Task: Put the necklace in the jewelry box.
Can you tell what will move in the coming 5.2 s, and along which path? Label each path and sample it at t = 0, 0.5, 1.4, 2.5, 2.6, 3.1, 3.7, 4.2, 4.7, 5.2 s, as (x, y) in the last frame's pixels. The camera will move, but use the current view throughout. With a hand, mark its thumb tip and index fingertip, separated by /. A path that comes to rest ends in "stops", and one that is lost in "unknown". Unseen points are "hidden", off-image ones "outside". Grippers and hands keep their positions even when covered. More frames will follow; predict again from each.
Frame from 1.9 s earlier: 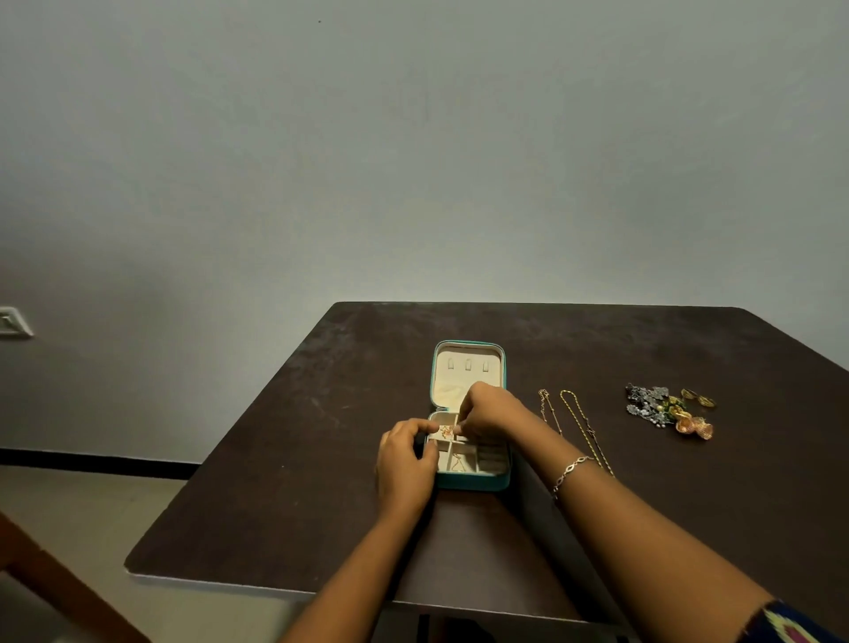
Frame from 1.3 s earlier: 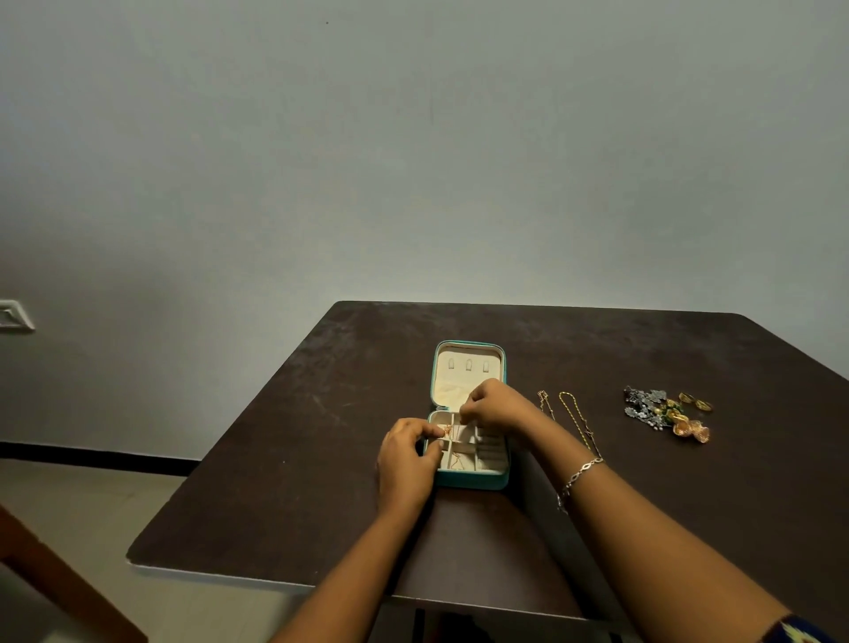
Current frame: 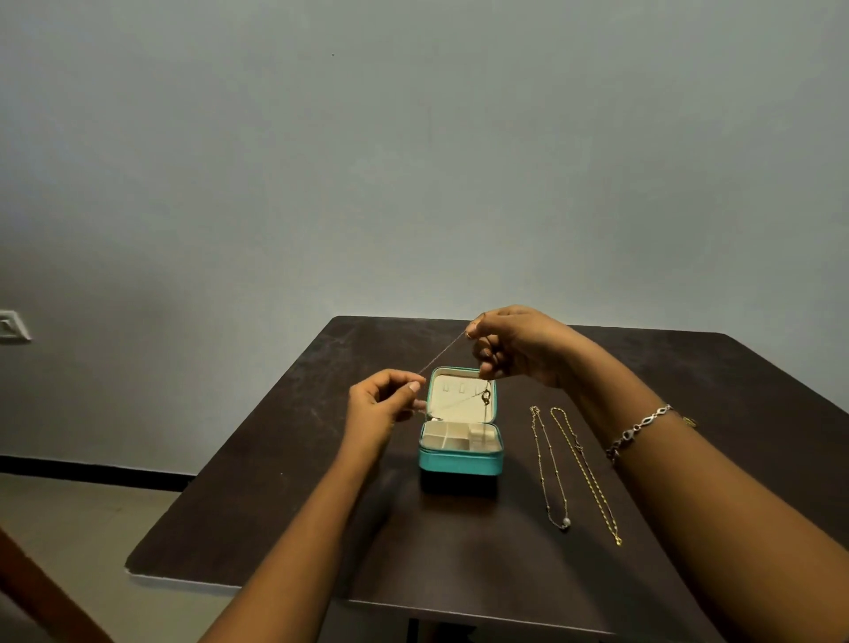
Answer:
thin necklace with ring pendant: (451, 347) (434, 341) (449, 370) (648, 465) (679, 450) (720, 450) (671, 453) stops
left hand: (414, 385)/(425, 382) (360, 351)/(367, 347) (383, 320)/(394, 325) (468, 305)/(478, 311) (497, 301)/(506, 309) (587, 338)/(589, 345) (585, 387)/(581, 393) (582, 397)/(575, 401) (545, 372)/(551, 371) (533, 396)/(532, 388)
right hand: (467, 334)/(468, 339) (499, 341)/(498, 339) (501, 437)/(487, 426) (613, 542)/(600, 515) (623, 547)/(624, 525) (665, 544)/(672, 541) (639, 527)/(642, 535) (646, 535)/(649, 542) (644, 529)/(648, 533) (576, 541)/(565, 525)

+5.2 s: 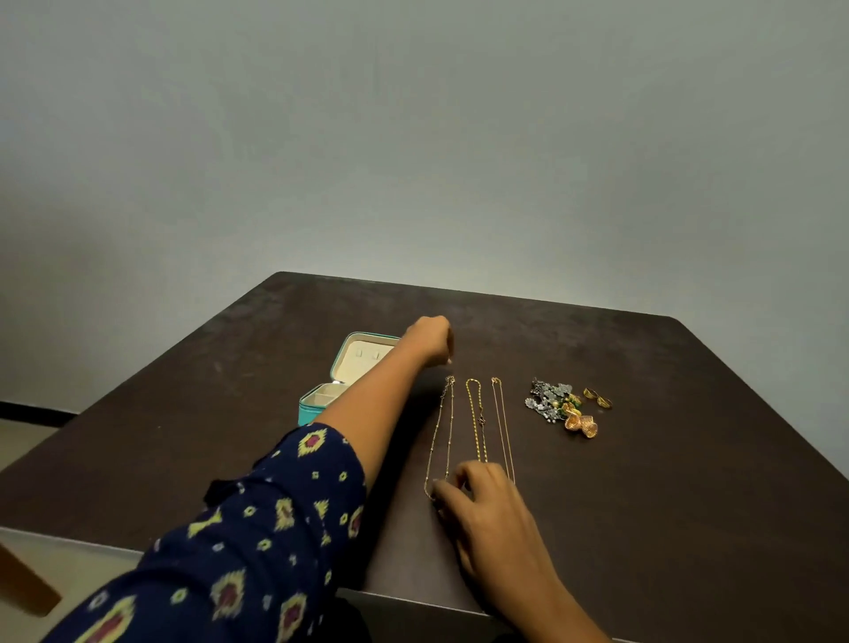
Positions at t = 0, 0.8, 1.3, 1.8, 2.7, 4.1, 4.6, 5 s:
teal jewelry box: (340, 383) (340, 383) (340, 383) (340, 383) (340, 383) (340, 383) (340, 383) (359, 390)
necklace with pearl pendant: (442, 435) (445, 436) (445, 427) (446, 422) (426, 476) (420, 443) (443, 475) (431, 509)
left hand: (448, 365)/(450, 356) (446, 379)/(446, 379) (451, 351)/(453, 355) (445, 324)/(454, 324) (419, 405)/(433, 410) (418, 376)/(422, 379) (396, 402)/(406, 402) (326, 400)/(322, 382)
right hand: (442, 512)/(436, 495) (447, 518)/(450, 516) (435, 512)/(441, 510) (438, 521)/(445, 521) (478, 460)/(448, 424) (466, 505)/(452, 480) (474, 456)/(465, 459) (467, 468)/(452, 479)

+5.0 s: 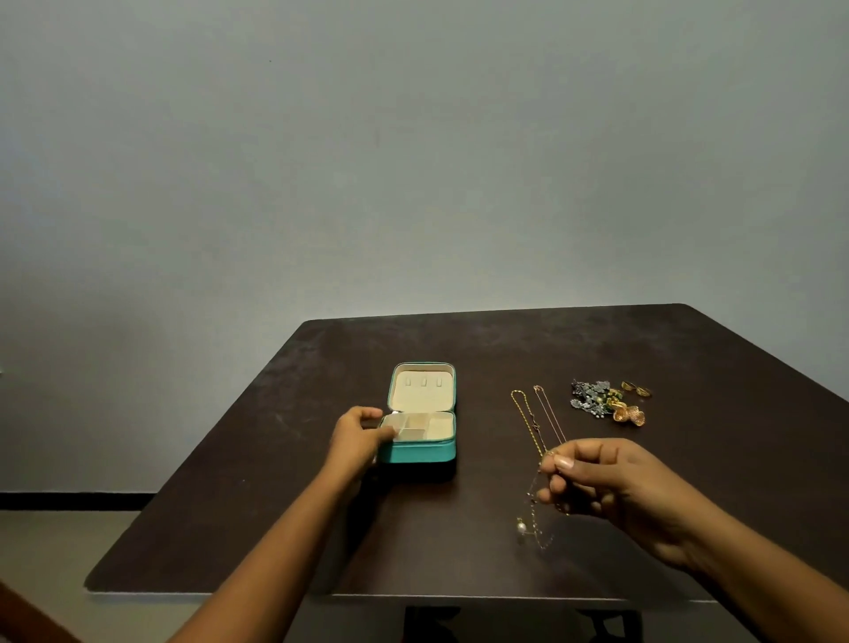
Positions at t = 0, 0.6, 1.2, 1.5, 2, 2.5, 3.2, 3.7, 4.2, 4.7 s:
teal jewelry box: (421, 416) (438, 445) (453, 460) stops
necklace with pearl pendant: (533, 504) (549, 509) (442, 413) (440, 422) stops
left hand: (394, 430)/(385, 414) (413, 485)/(411, 431) (421, 468)/(425, 421) (423, 470)/(423, 419) (421, 474)/(426, 419) (419, 476)/(424, 419) (420, 475)/(424, 420) (420, 474)/(426, 423) (422, 465)/(426, 433) (421, 441)/(422, 432)
right hand: (550, 465)/(541, 476) (544, 472)/(531, 483) (443, 381)/(436, 393) (433, 380)/(430, 393) (434, 376)/(421, 370) (425, 375)/(431, 372) (431, 394)/(430, 380) (443, 369)/(444, 364) (567, 489)/(562, 489) (571, 512)/(562, 507)

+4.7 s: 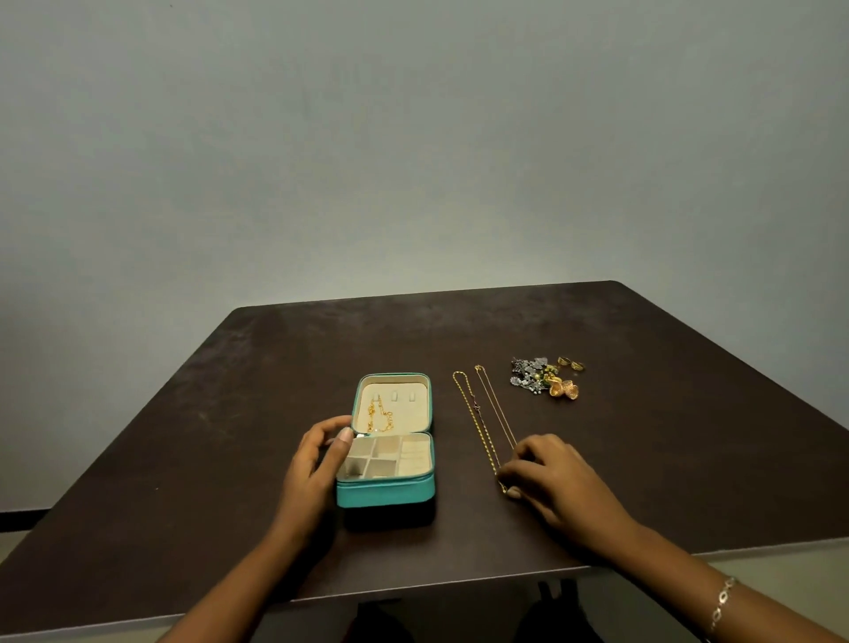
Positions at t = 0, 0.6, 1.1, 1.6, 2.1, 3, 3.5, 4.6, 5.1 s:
gold twisted chain necklace: (480, 428) (480, 428) (494, 425) (492, 424) (507, 410) (504, 506) (477, 485) (490, 492) (477, 461)
left hand: (356, 430)/(359, 421) (462, 360)/(470, 352) (456, 377)/(450, 363) (452, 364)/(449, 359) (440, 334)/(450, 334) (472, 407)/(478, 423) (483, 423)/(488, 417) (478, 411)/(498, 417) (433, 417)/(441, 409)
right hand: (509, 490)/(501, 485) (515, 483)/(516, 485) (515, 480)/(516, 482) (504, 491)/(505, 492) (527, 463)/(520, 463) (494, 484)/(474, 419) (492, 517)/(471, 456) (491, 520)/(480, 508) (556, 461)/(522, 437)

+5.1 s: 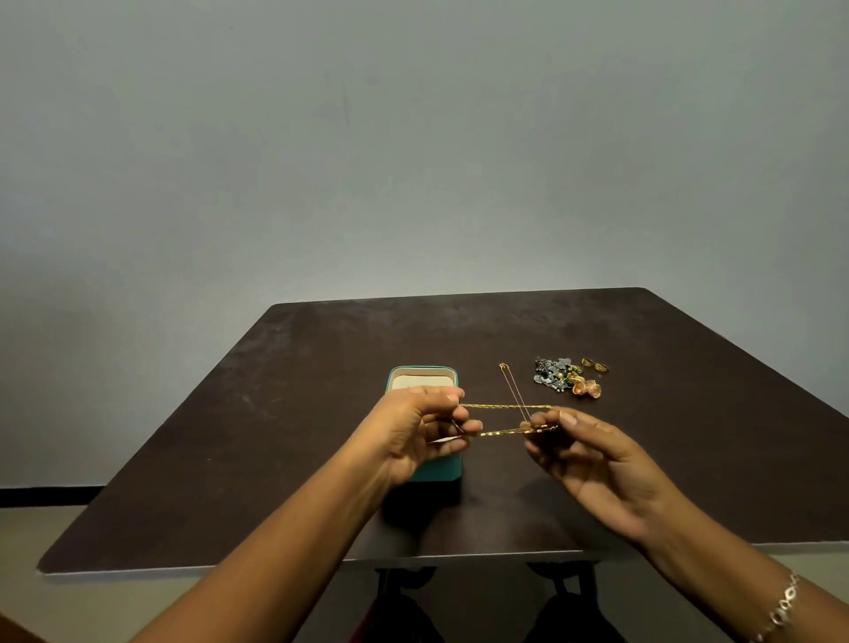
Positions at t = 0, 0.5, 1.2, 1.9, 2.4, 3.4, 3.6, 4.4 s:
teal jewelry box: (424, 398) (424, 398) (412, 427) (398, 424) stops
gold twisted chain necklace: (504, 419) (541, 429) (507, 426) (415, 383) (416, 395) stops
left hand: (460, 400)/(468, 393) (365, 370)/(373, 370) (388, 407)/(388, 385) (383, 391)/(391, 379) stops
right hand: (574, 435)/(543, 420) (552, 419)/(539, 419) (506, 412)/(499, 416) (408, 350)/(406, 356) (411, 353)/(408, 348) (419, 371)/(418, 352) (418, 369)/(418, 350) (427, 386)/(412, 367)

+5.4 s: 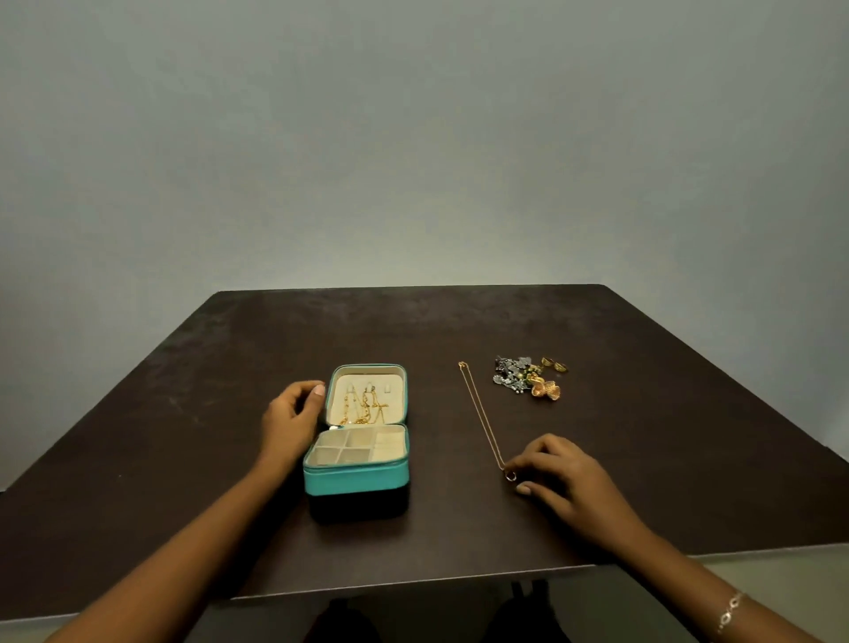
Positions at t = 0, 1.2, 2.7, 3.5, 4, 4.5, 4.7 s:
thin necklace with ring pendant: (483, 418) (487, 426) (444, 415) (411, 425) (440, 430) (462, 462) (462, 465)
left hand: (319, 387)/(325, 384) (468, 368)/(456, 364) (390, 306)/(392, 322) (327, 342)/(326, 350) (384, 351)/(388, 363) (470, 412)/(476, 415) (477, 424)/(485, 419)
right hand: (516, 484)/(501, 465) (506, 480)/(510, 480) (494, 509)/(463, 494) (512, 491)/(498, 482) (553, 413)/(502, 406) (534, 445)/(468, 395) (529, 452)/(467, 392)

